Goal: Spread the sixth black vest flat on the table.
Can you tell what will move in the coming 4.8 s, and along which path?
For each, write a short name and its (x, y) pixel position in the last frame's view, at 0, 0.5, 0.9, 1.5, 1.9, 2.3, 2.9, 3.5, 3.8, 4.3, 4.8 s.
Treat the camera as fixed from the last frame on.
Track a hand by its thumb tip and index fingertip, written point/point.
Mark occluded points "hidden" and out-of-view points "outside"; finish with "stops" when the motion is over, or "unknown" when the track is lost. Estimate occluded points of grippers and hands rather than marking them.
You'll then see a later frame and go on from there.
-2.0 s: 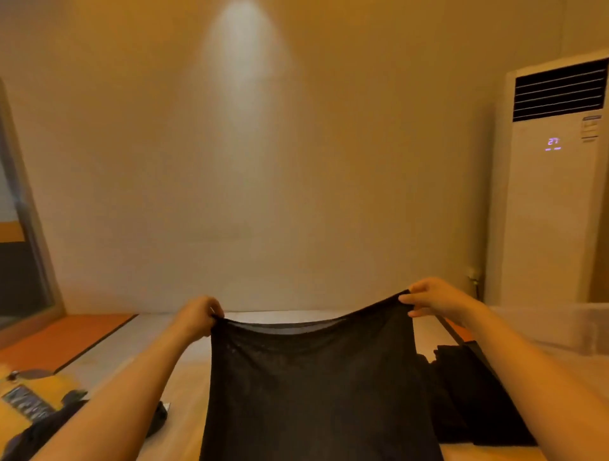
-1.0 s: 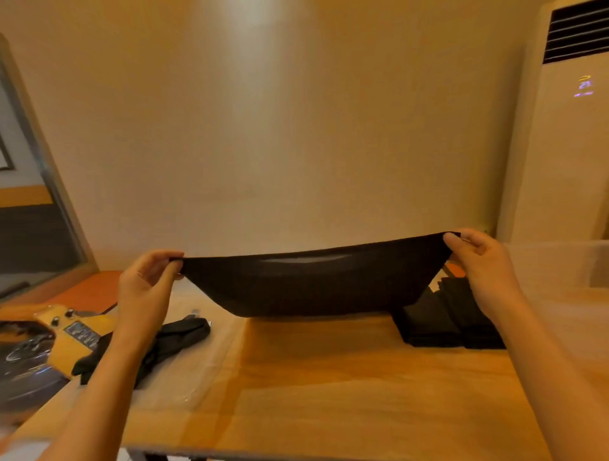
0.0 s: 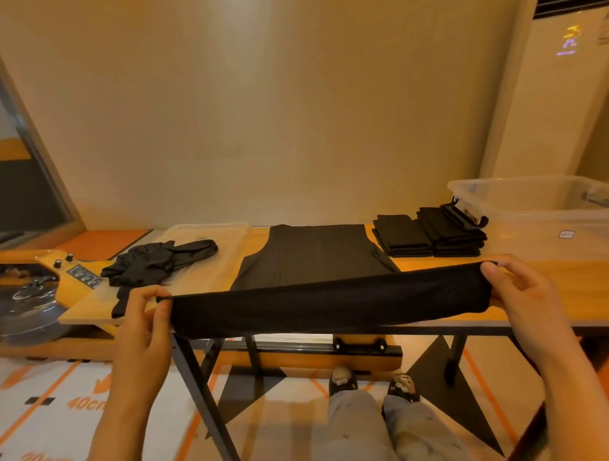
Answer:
black sleeveless vest: (319, 283) (327, 305) (330, 291) (332, 274) (339, 283) (344, 267) (337, 263) (327, 276) (330, 276) (331, 259) (314, 210)
left hand: (166, 300)/(172, 293) (172, 294)/(183, 293) (201, 283)/(212, 278) (249, 261)/(256, 256) (266, 238)/(267, 238) (314, 208)/(317, 200) (420, 318)/(409, 293) (347, 297)/(341, 273) (331, 295)/(334, 286) (261, 243)/(272, 237) (223, 160)/(228, 160)
right hand: (490, 265)/(469, 266) (504, 265)/(474, 265) (460, 249)/(453, 264) (418, 237)/(412, 243) (417, 238)/(414, 243) (401, 258)/(402, 266) (371, 231)/(366, 231) (335, 235)/(337, 230) (343, 221)/(343, 222) (383, 190)/(382, 191) (399, 146)/(395, 150)

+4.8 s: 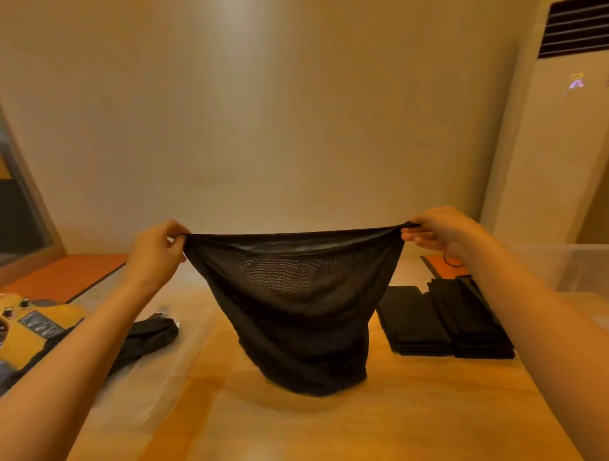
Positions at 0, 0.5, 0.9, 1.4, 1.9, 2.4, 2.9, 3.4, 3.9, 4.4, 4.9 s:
black sleeveless vest: (300, 304) (300, 187) (308, 192) (299, 223) (289, 286) (245, 173) (244, 314) outside outside (297, 427) (290, 354)
left hand: (180, 235)/(188, 233) (195, 110)/(198, 103) (178, 126)/(181, 122) (122, 150)/(132, 151) (179, 224)/(183, 227) (86, 79)/(92, 77) (52, 289)/(64, 285) outside outside (148, 423)/(157, 426) (193, 279)/(196, 281)
right hand: (412, 220)/(407, 225) (390, 119)/(393, 109) (430, 113)/(426, 125) (451, 122)/(439, 135) (367, 195)/(363, 206) (383, 87)/(374, 94) (424, 233)/(404, 232) (531, 449)/(473, 405) outside/(502, 457) (425, 363)/(417, 370) (363, 262)/(363, 271)

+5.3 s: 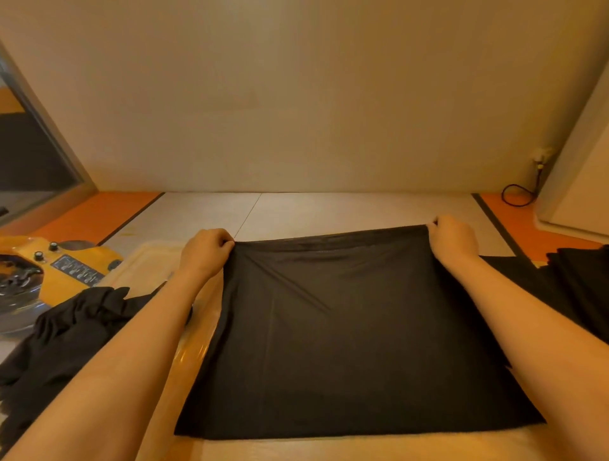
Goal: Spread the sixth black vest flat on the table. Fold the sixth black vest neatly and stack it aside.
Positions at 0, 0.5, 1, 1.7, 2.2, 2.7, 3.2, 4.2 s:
black sleeveless vest: (343, 337) (341, 347) (355, 383) (367, 445) (365, 433) (368, 441) (383, 420) outside
left hand: (229, 240)/(232, 243) (294, 293)/(284, 260) (328, 452)/(308, 357) outside/(306, 392) (273, 444)/(243, 384) (281, 429)/(260, 367) (303, 359)/(302, 309) outside
right hand: (434, 222)/(436, 233) (371, 271)/(376, 244) outside/(368, 357) outside/(338, 416) outside/(461, 399) outside/(477, 419) outside outside

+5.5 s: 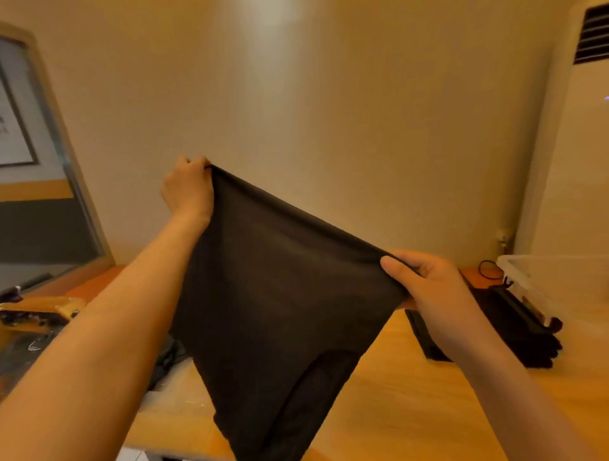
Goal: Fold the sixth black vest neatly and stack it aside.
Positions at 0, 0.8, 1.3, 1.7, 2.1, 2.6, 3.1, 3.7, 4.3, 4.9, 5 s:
black sleeveless vest: (281, 309) (336, 390) (341, 372) (337, 391) stops
left hand: (201, 164)/(203, 166) (316, 370)/(296, 341) (319, 353)/(309, 329) (308, 376)/(296, 345) (301, 413)/(294, 371) (308, 378)/(302, 345) (297, 362)/(292, 338) (324, 321)/(318, 303) (319, 316)/(310, 298) (284, 447)/(278, 395) outside/(282, 406)
right hand: (382, 257)/(364, 262) (363, 370)/(364, 345) (364, 370)/(376, 344) (362, 395)/(375, 364) (336, 402)/(344, 369) (357, 371)/(362, 339) (379, 357)/(392, 335) (355, 318)/(362, 303) (363, 314)/(371, 298) (372, 447)/(372, 396) outside/(377, 416)

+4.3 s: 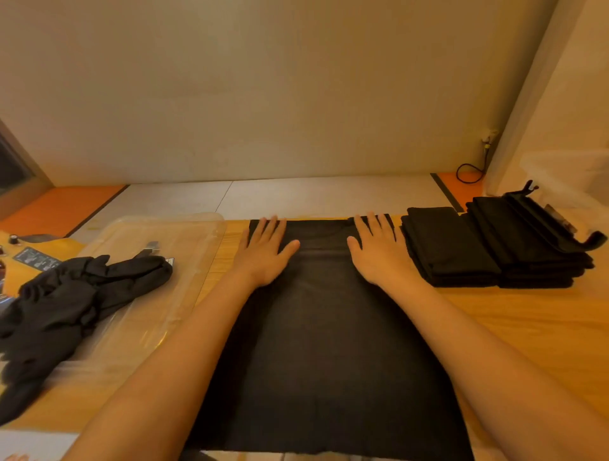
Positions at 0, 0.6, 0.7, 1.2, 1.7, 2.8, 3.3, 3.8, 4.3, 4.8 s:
black sleeveless vest: (325, 335) (325, 335) (325, 335) (322, 332) (322, 350) (320, 292) (318, 292) (316, 292) (318, 343) (315, 339)
left hand: (293, 241)/(282, 218) (252, 425)/(242, 353) outside/(248, 367) (192, 460)/(228, 399) (182, 453)/(203, 436) (249, 244)/(250, 248) (242, 232)/(229, 221) (307, 312)/(301, 278) (309, 350)/(302, 305) (266, 306)/(253, 282)
right hand: (350, 236)/(360, 214) (370, 420)/(365, 344) (355, 460)/(372, 366) outside/(413, 412) outside/(436, 440) (388, 240)/(388, 237) (387, 232)/(394, 219) (326, 306)/(331, 273) (335, 344)/(340, 299) (359, 298)/(365, 270)

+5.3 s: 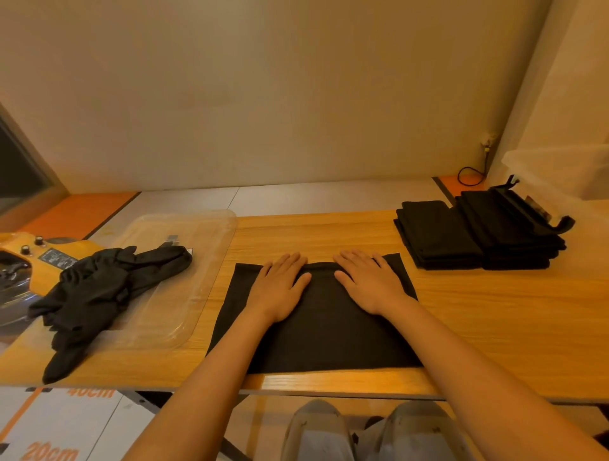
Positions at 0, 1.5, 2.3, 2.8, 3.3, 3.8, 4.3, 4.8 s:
black sleeveless vest: (319, 316) (334, 334) (280, 342) (298, 231) (312, 122) (324, 299) (327, 312) (335, 274)
left hand: (308, 272)/(306, 253) (344, 401)/(338, 341) (307, 381)/(266, 329) (250, 196)/(268, 188) (251, 102)/(263, 89) (279, 348)/(292, 322) (285, 382)/(296, 361) (278, 246)/(286, 243)
right hand: (336, 269)/(336, 251) (384, 392)/(366, 347) (322, 289)/(312, 286) (364, 169)/(351, 173) (370, 88)/(362, 93) (389, 325)/(402, 298) (349, 421)/(356, 355) (379, 232)/(371, 229)

